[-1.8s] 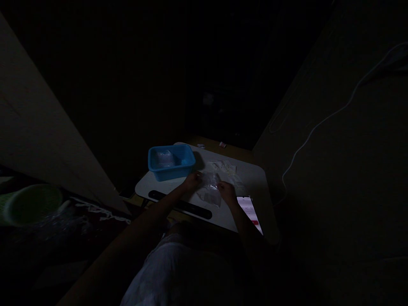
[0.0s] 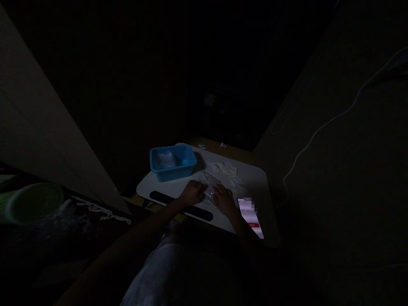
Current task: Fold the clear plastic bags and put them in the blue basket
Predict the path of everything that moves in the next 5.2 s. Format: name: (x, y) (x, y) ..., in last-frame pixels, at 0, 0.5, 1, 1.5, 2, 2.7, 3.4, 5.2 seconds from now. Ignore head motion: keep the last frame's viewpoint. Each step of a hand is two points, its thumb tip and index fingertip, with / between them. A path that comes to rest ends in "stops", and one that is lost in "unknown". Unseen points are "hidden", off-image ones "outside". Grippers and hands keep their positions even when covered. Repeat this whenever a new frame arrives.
left hand: (204, 195)/(208, 188) (200, 195)/(205, 191) (201, 197)/(209, 193) (199, 197)/(201, 189) (199, 196)/(201, 184) (202, 193)/(204, 184) (200, 192)/(203, 188) (206, 182)/(205, 181)
right hand: (214, 196)/(212, 188) (215, 192)/(212, 185) (212, 191)/(207, 185) (213, 192)/(206, 184) (211, 192)/(202, 185) (219, 182)/(219, 178) (218, 186)/(220, 186) (222, 184)/(222, 185)

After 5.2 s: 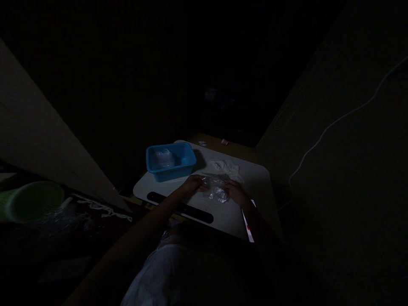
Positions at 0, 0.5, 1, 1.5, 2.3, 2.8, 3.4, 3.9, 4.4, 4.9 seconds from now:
clear plastic bag: (215, 188) (211, 186) (216, 190) (217, 193) (217, 195) (214, 195) (212, 193) (211, 190) (209, 189) (206, 188)
left hand: (207, 182)/(205, 181) (200, 181)/(202, 182) (215, 197)/(221, 178) (212, 188)/(216, 186) (211, 190)/(215, 186) (207, 190)/(212, 187) (204, 189)/(203, 187) (201, 185)/(204, 185) (200, 185)/(202, 185) (198, 186)/(199, 186)
right hand: (223, 183)/(223, 185) (221, 186)/(221, 188) (219, 187)/(217, 188) (218, 189)/(216, 188) (220, 195)/(219, 187) (218, 202)/(226, 205) (219, 195)/(218, 195) (219, 192)/(218, 193) (215, 194)/(214, 189) (205, 193)/(200, 186)

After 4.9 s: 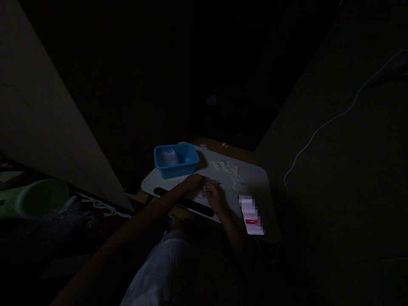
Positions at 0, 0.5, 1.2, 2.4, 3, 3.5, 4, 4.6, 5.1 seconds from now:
left hand: (200, 183)/(201, 184) (199, 185)/(200, 186) (199, 192)/(199, 194) (194, 193)/(195, 192) (222, 198)/(220, 187) (208, 198)/(207, 187) (201, 195)/(200, 185) (200, 189)/(201, 179) (213, 195)/(213, 187)
right hand: (206, 190)/(202, 184) (199, 196)/(195, 196) (208, 201)/(205, 203) (211, 195)/(213, 185) (209, 201)/(210, 188) (206, 199)/(214, 186) (211, 197)/(212, 185) stops

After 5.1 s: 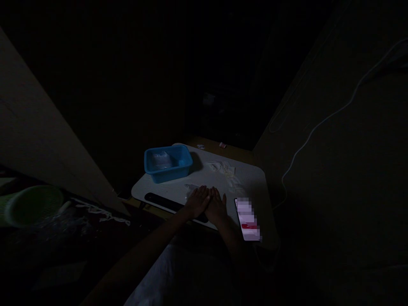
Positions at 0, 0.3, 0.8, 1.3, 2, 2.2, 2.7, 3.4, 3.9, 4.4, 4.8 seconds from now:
clear plastic bag: (196, 190) (203, 194) (201, 195) (200, 193) (199, 193) (201, 191) (201, 194) (202, 196) (203, 194) stops
left hand: (208, 198)/(209, 190) (198, 195)/(197, 185) (196, 194)/(195, 184) (196, 194)/(196, 184) (194, 192)/(194, 181) (199, 196)/(206, 187) (197, 197)/(201, 187) (198, 195)/(195, 183) unknown
right hand: (205, 201)/(208, 189) (203, 201)/(209, 189) (206, 198)/(207, 188) (199, 199)/(205, 189) (199, 200)/(205, 188) (200, 200)/(205, 188) (199, 201)/(204, 189) (209, 194)/(209, 184) (212, 196)/(211, 194) (211, 190)/(211, 192) (209, 186)/(211, 186)

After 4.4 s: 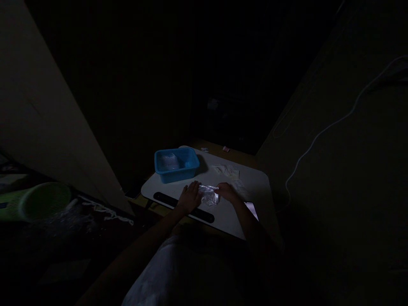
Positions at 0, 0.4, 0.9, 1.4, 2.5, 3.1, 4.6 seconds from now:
left hand: (200, 193)/(199, 184) (206, 187)/(207, 184) (212, 191)/(210, 192) (206, 192)/(208, 192) (200, 199)/(205, 190) stops
right hand: (215, 192)/(216, 193) (215, 187)/(216, 187) (215, 192)/(214, 191) (217, 194)/(215, 193) (217, 196)/(215, 189) (198, 197)/(202, 188) (200, 197)/(204, 189)

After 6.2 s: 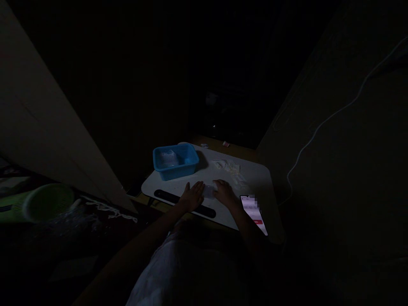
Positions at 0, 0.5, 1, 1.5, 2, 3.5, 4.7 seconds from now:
right hand: (213, 191)/(212, 181) (211, 193)/(211, 189) (212, 187)/(212, 186) (213, 198)/(210, 194) (205, 196)/(206, 186) (211, 195)/(219, 188) (208, 192)/(214, 184)

